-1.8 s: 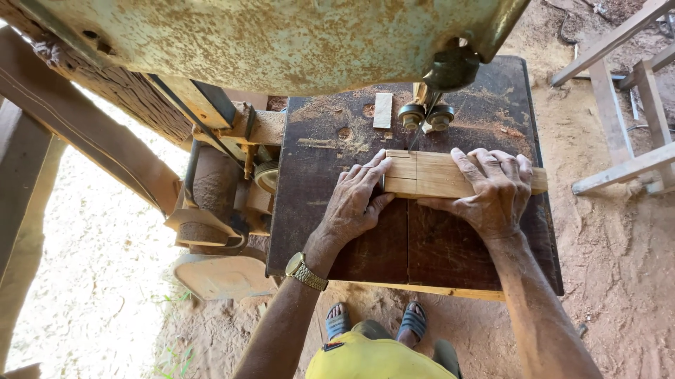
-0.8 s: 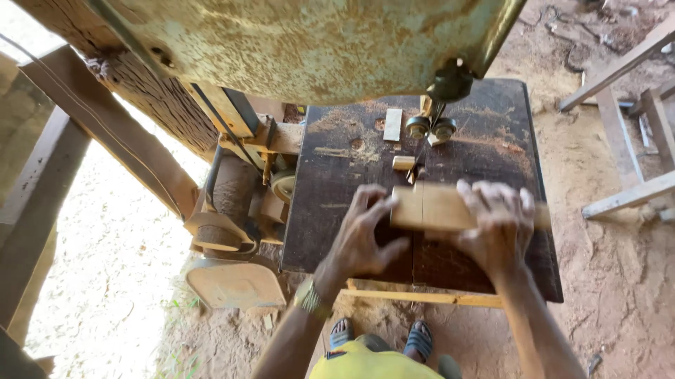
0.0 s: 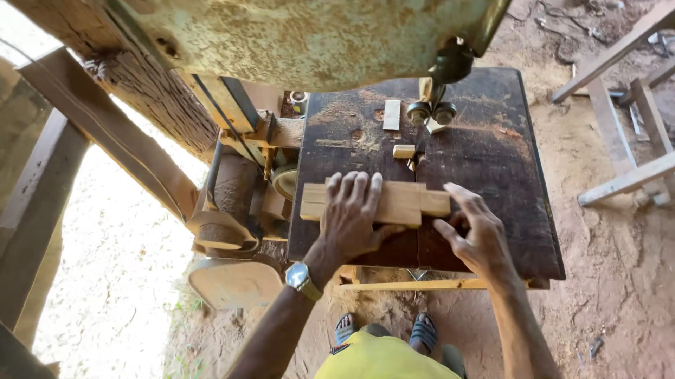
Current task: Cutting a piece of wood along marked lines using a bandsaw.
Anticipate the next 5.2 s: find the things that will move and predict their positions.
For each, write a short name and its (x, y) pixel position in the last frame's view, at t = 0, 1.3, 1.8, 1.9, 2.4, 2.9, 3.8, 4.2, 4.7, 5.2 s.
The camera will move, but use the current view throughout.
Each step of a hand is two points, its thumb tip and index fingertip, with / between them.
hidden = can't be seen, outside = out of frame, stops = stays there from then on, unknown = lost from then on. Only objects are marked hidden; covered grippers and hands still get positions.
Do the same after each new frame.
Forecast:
wooden board with notched tenon ends: (376, 203) (407, 219) (464, 253) (475, 259) (419, 245) (377, 202) (380, 184) (381, 181) stops
small squarish wood offcut: (404, 152) (404, 152) (404, 152) (404, 152) (404, 152) (404, 152) (411, 151) (387, 139) stops
left hand: (398, 233)/(377, 179) (364, 239)/(339, 202) (392, 243)/(375, 202) (393, 260)/(370, 226) (432, 279)/(416, 233) (391, 229)/(394, 180) (403, 154)/(404, 150) (401, 207)/(391, 149) (397, 205)/(386, 155) (395, 200)/(386, 153)
right hand: (438, 227)/(448, 192) (471, 247)/(476, 215) (546, 294)/(545, 267) (549, 323)/(557, 294) (387, 357)/(398, 342) (435, 219)/(441, 186) (435, 205)/(445, 178) (433, 197)/(443, 170) stops

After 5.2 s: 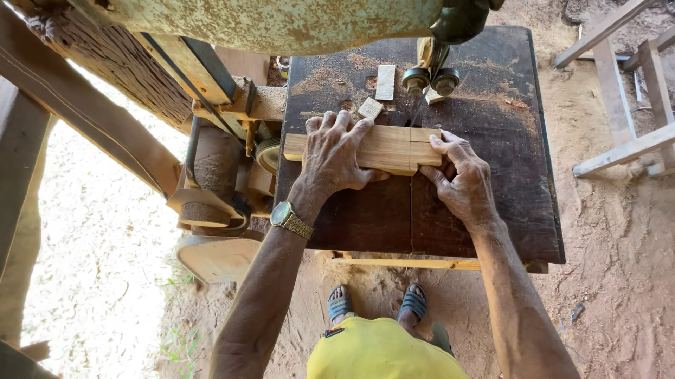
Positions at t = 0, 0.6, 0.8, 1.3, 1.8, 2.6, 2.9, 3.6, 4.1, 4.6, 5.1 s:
wooden board with notched tenon ends: (365, 148) (366, 146) (365, 146) (367, 142) (366, 141) (369, 137) (370, 135) (364, 151) (361, 205) stops
small tan wood offcut block: hidden hidden hidden hidden hidden hidden hidden (433, 120) (458, 112) (472, 135) (511, 334)
left hand: (381, 176)/(371, 123) (382, 175)/(372, 121) (382, 174)/(372, 121) (382, 172)/(372, 119) (380, 169)/(372, 117) (384, 169)/(374, 115) (383, 167)/(374, 113) (370, 173)/(364, 123) (358, 158)/(347, 131) (348, 137)/(336, 126) (414, 307)/(412, 309)
right hand: (420, 169)/(431, 138) (420, 167)/(431, 137) (421, 166)/(432, 136) (420, 165)/(431, 134) (420, 164)/(431, 134) (422, 160)/(433, 131) (422, 157)/(433, 128) (434, 166)/(448, 130) (445, 126)/(450, 79) (451, 143)/(461, 120) (521, 326)/(510, 311)

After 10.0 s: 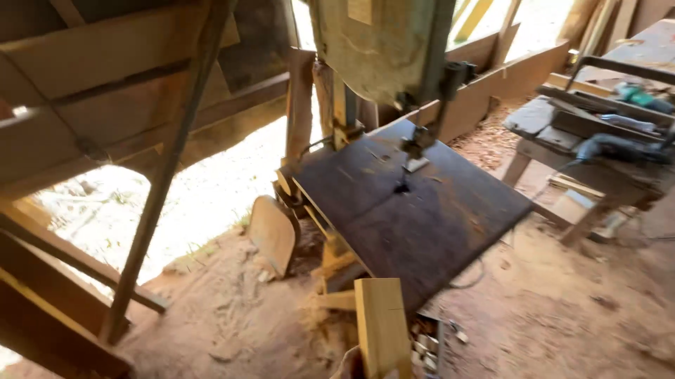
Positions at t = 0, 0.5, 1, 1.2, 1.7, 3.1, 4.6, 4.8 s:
rectangular wooden board with pencil lines: hidden (294, 258) (244, 224) (261, 224) (266, 203) (278, 198) (283, 195) (285, 195)

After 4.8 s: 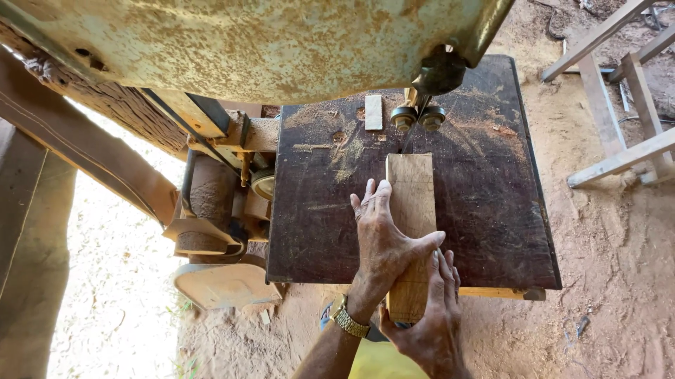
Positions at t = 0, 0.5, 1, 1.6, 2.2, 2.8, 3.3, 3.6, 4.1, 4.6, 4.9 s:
rectangular wooden board with pencil lines: (412, 232) (411, 232) (412, 229) (412, 227) (410, 225) (411, 221) (411, 219) (410, 218) (410, 215) (407, 212) (408, 210)

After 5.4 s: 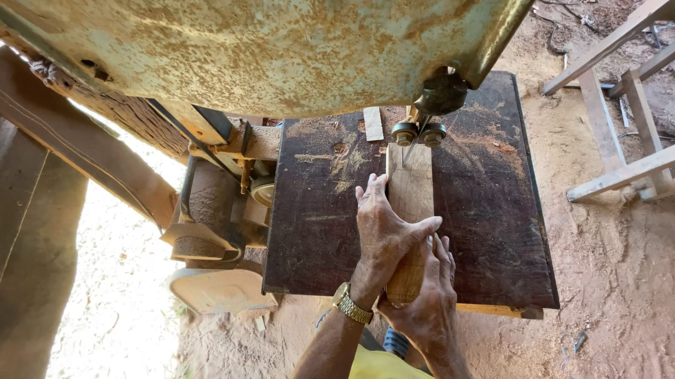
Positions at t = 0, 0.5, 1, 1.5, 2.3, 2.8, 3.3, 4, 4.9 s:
rectangular wooden board with pencil lines: (409, 220) (411, 220) (409, 243) (390, 257) (388, 245) (388, 241) (387, 240) (387, 236) (387, 231)
left hand: (438, 222)/(391, 178) (440, 222)/(392, 177) (437, 246)/(388, 195) (415, 262)/(369, 206) (413, 250)/(369, 197) (412, 246)/(369, 195) (412, 242)/(370, 193) (413, 239)/(372, 193) (412, 234)/(372, 186)
right hand: (371, 298)/(427, 238) (373, 298)/(430, 238) (365, 321)/(424, 262) (349, 335)/(406, 279) (349, 322)/(405, 267) (348, 319)/(403, 264) (349, 316)/(402, 261) (352, 314)/(404, 258) (347, 306)/(403, 251)

